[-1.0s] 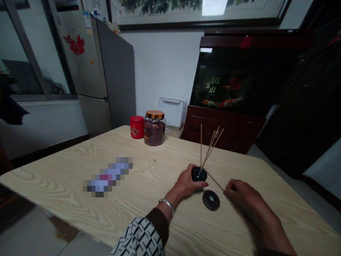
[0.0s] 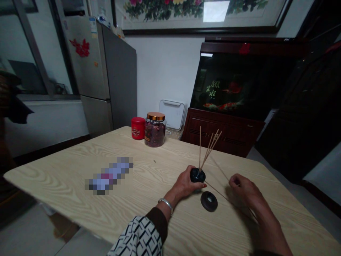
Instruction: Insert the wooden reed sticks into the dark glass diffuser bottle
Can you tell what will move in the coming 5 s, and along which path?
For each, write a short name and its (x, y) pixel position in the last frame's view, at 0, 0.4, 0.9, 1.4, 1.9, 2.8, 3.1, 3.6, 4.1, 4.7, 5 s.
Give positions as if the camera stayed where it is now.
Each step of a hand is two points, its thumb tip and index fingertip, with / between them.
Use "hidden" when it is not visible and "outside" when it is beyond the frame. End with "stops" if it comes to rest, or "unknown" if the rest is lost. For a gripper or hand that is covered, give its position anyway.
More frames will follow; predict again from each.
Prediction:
dark glass diffuser bottle: (198, 176) (197, 176) (197, 177) (197, 177) (198, 177) (198, 177) (198, 177) (197, 176) (198, 162) (220, 189) (220, 189)
wooden reed stick: (229, 181) (242, 153) (213, 150) (213, 150) (213, 150) (213, 150) (213, 150) (213, 150) hidden hidden hidden
wooden reed stick: (224, 197) (224, 197) (224, 197) (227, 198) (237, 174) (208, 148) hidden hidden hidden hidden hidden
left hand: (206, 187)/(198, 171) (206, 187)/(198, 171) (206, 187)/(198, 171) (206, 187)/(198, 171) (206, 187)/(198, 171) (206, 187)/(198, 170) (206, 187)/(198, 171) (198, 187)/(192, 162) (191, 173)/(189, 169) (224, 185)/(202, 200) (263, 208)/(233, 187)
right hand: (231, 181)/(231, 183) (233, 157)/(237, 159) (212, 169)/(212, 170) (232, 200)/(231, 202) (236, 176)/(237, 173) (209, 167)/(210, 167) (206, 169)/(205, 166) (196, 179)/(199, 167) (201, 166)/(205, 162) (267, 188)/(258, 213) (339, 196)/(266, 204)

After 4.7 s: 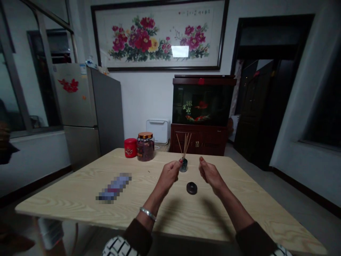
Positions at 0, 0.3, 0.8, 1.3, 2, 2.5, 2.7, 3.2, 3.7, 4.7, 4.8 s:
dark glass diffuser bottle: (183, 166) (183, 166) (183, 166) (183, 166) (180, 172) (179, 174) stops
round dark bottle lid: (192, 188) (192, 188) (192, 188) (192, 188) (192, 188) (192, 188) (192, 188) (192, 188) (191, 183) (181, 166) (181, 166)
left hand: (182, 161)/(177, 173) (187, 160)/(184, 160) (174, 143)/(171, 119) (175, 163)/(173, 143) (175, 176)/(174, 169) (185, 180)/(181, 169) stops
right hand: (200, 159)/(202, 173) (205, 152)/(197, 164) (220, 135)/(212, 117) (208, 160)/(202, 142) unknown

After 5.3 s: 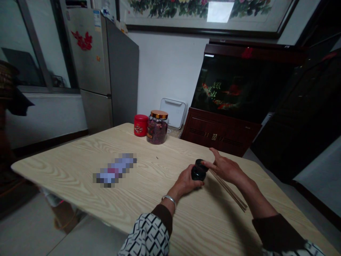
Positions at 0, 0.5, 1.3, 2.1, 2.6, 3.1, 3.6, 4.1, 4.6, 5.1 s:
dark glass diffuser bottle: (198, 174) (197, 174) hidden (215, 189) (215, 189) (199, 177) stops
round dark bottle lid: (201, 165) (201, 165) (202, 166) (206, 167) (206, 167) (206, 167) (203, 165) (201, 163) (202, 164) (216, 190)
right hand: (203, 162)/(208, 149) (206, 161)/(206, 151) (205, 171)/(204, 162) (282, 140)/(266, 172) (265, 149)/(253, 176) (213, 172)/(214, 170) (200, 170)/(195, 153) (197, 166)/(199, 156) (200, 168)/(201, 161) (212, 192)/(220, 188)

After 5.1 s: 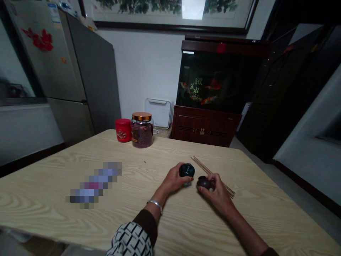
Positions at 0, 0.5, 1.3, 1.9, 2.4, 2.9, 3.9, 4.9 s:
round dark bottle lid: (205, 184) (198, 188) stops
wooden reed stick: hidden hidden (216, 140) (203, 136) (193, 147) stops
wooden reed stick: hidden hidden hidden hidden hidden hidden (209, 166) (201, 141)
right hand: (201, 187)/(208, 181) (215, 174)/(216, 175) (216, 143)/(217, 141) (199, 144)/(200, 143) (194, 152)/(195, 154) (210, 172)/(211, 171) (210, 168)/(213, 169) (194, 152)/(196, 153)

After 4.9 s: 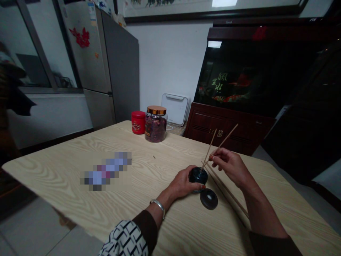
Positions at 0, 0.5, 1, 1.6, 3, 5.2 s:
wooden reed stick: hidden hidden (221, 178) (236, 136) hidden hidden
wooden reed stick: hidden hidden hidden hidden (226, 176) (219, 150)
right hand: (210, 156)/(212, 157) (221, 186)/(223, 186) (221, 179)/(224, 180) (225, 147)/(228, 148) (227, 176)/(229, 178) (226, 180)/(225, 180)

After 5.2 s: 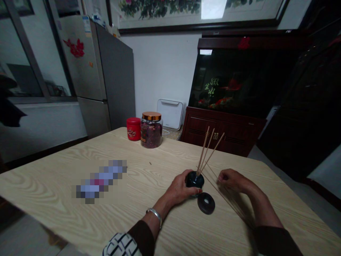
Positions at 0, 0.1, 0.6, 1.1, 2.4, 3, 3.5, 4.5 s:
dark glass diffuser bottle: (194, 182) (194, 182) (194, 182) (194, 182) (194, 182) (194, 183) (193, 181) (192, 166)
wooden reed stick: (220, 181) (229, 179) (230, 145) (213, 151) hidden hidden hidden hidden
wooden reed stick: hidden (226, 201) (226, 201) (226, 201) (237, 145) (217, 141) (213, 148) hidden
left hand: (201, 192)/(198, 175) (201, 192)/(198, 174) (201, 192)/(197, 174) (201, 192)/(197, 174) (200, 192)/(198, 175) (201, 192)/(198, 175) (201, 193)/(196, 173) (185, 177)/(186, 172)
right hand: (222, 183)/(221, 183) (225, 172)/(226, 173) (227, 147)/(229, 145) (206, 158)/(209, 160) (235, 148)/(237, 143) (208, 154)/(212, 153) (200, 181)/(199, 172) unknown

